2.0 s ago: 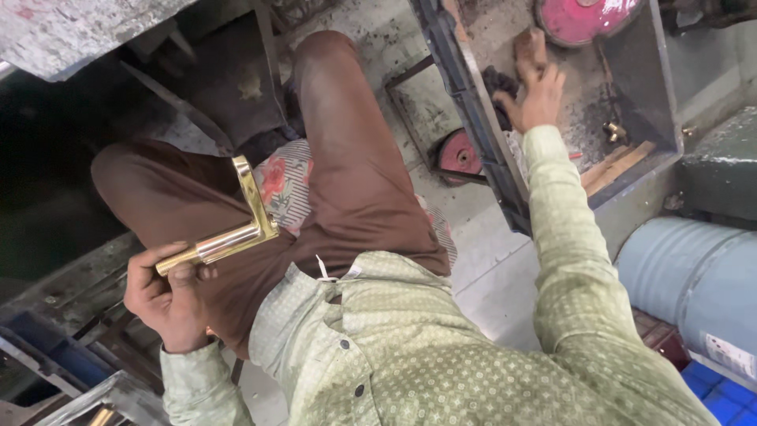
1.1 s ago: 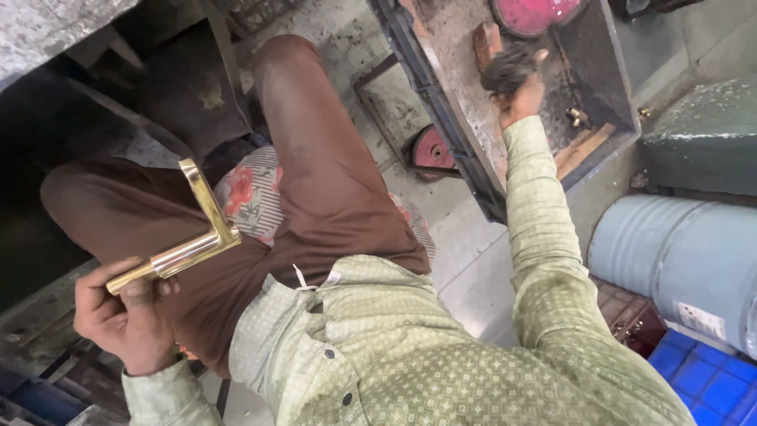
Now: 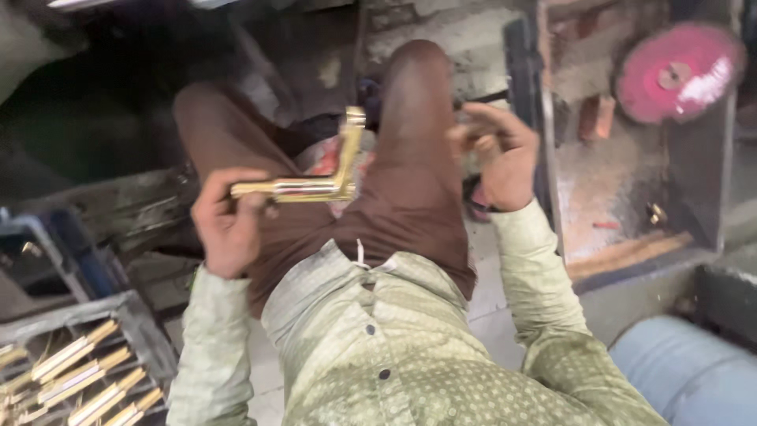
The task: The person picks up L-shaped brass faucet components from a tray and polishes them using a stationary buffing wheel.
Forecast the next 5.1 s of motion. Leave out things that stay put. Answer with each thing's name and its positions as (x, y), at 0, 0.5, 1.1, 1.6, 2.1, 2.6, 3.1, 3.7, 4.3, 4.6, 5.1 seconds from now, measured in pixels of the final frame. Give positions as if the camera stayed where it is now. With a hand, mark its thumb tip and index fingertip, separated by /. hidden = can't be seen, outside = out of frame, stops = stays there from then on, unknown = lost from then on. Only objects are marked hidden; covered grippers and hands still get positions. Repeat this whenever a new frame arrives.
L-shaped brass faucet component: (322, 187) (344, 188) (341, 181) (330, 121) (316, 64) (316, 61) (311, 59) (307, 60) (313, 50) (310, 150) (306, 223)
left hand: (257, 190)/(258, 177) (290, 188)/(290, 176) (288, 180)/(288, 168) (272, 117)/(275, 110) (254, 53)/(262, 56) (252, 53)/(260, 63) (255, 55)/(260, 60) (257, 51)/(258, 58) (261, 51)/(268, 65) (253, 125)/(257, 117) (246, 192)/(255, 159)
right hand: (491, 136)/(476, 118) (377, 155)/(370, 132) (374, 144)/(370, 118) (349, 61)/(346, 58) (339, 42)/(338, 47) (348, 59)/(334, 40) (349, 52)/(334, 34) (358, 9)/(336, 6) (326, 17)/(325, 29) (340, 96)/(344, 92) (373, 221)/(389, 163)

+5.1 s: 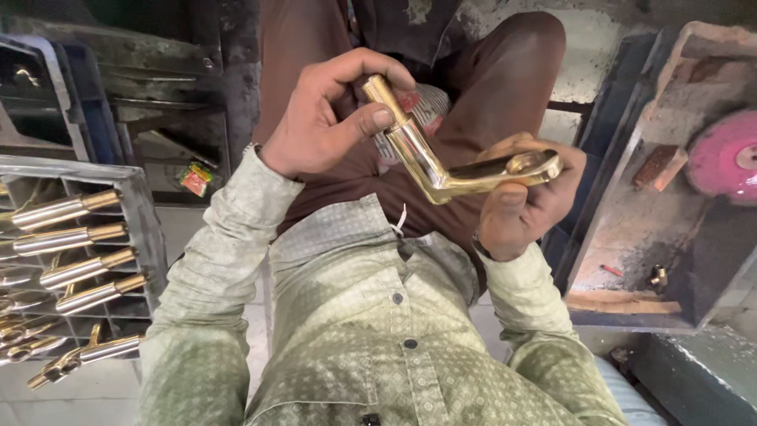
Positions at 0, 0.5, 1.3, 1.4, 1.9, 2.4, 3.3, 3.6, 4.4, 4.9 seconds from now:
L-shaped brass faucet component: (428, 172) (437, 165) (452, 73) (453, 37) outside outside outside outside outside (421, 24)
left hand: (390, 115)/(402, 83) (394, 111)/(403, 80) (391, 37)/(404, 23) (389, 16)/(400, 2) outside outside outside outside outside outside
right hand: (509, 198)/(529, 145) (520, 196)/(544, 137) (495, 85)/(517, 55) (492, 44)/(505, 18) outside (500, 6)/(494, 2) (485, 6)/outside (479, 2)/outside outside outside

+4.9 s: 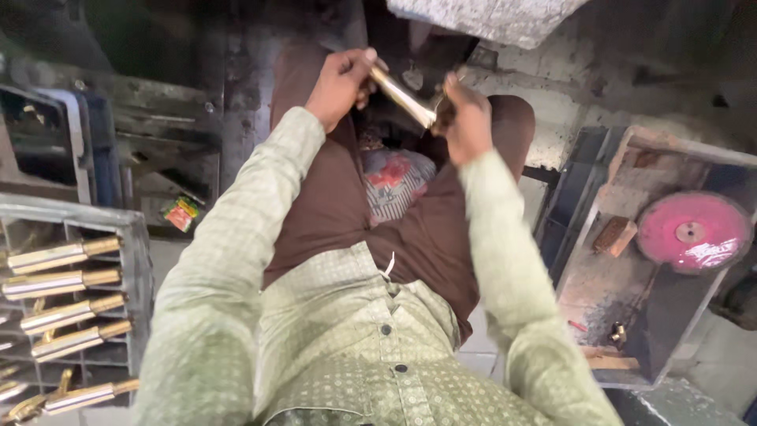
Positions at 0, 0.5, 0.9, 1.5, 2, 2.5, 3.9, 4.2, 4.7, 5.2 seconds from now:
L-shaped brass faucet component: (416, 109) (411, 234) (399, 248) (399, 248) (399, 246) (401, 247) (406, 210) (373, 214) (372, 206) (372, 202)
left hand: (376, 52)/(385, 71) (405, 157)/(427, 147) (408, 170)/(432, 160) (408, 171)/(432, 160) (406, 171)/(430, 160) (407, 174)/(428, 161) (391, 202)/(389, 179) (378, 213)/(371, 191) (375, 213)/(364, 194) (377, 216)/(362, 196)
right hand: (453, 83)/(446, 90) (419, 269)/(466, 249) (397, 290)/(448, 275) (404, 292)/(455, 273) (411, 291)/(459, 269) (418, 292)/(464, 268) (491, 228)/(508, 203) (483, 205)/(484, 199) (473, 202)/(485, 195) (472, 200)/(465, 197)

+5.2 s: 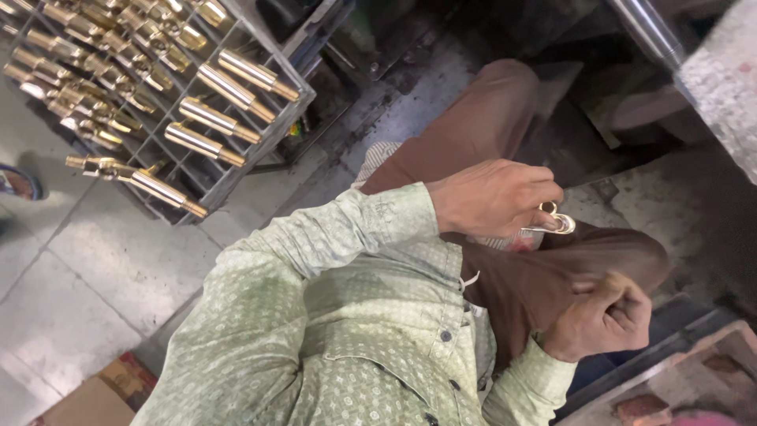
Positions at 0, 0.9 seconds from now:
L-shaped brass faucet component: (549, 220) (412, 124)
left hand: (545, 234)/(542, 210) (395, 129)/(398, 99)
right hand: (624, 280)/(614, 273) (581, 231)/(582, 233)

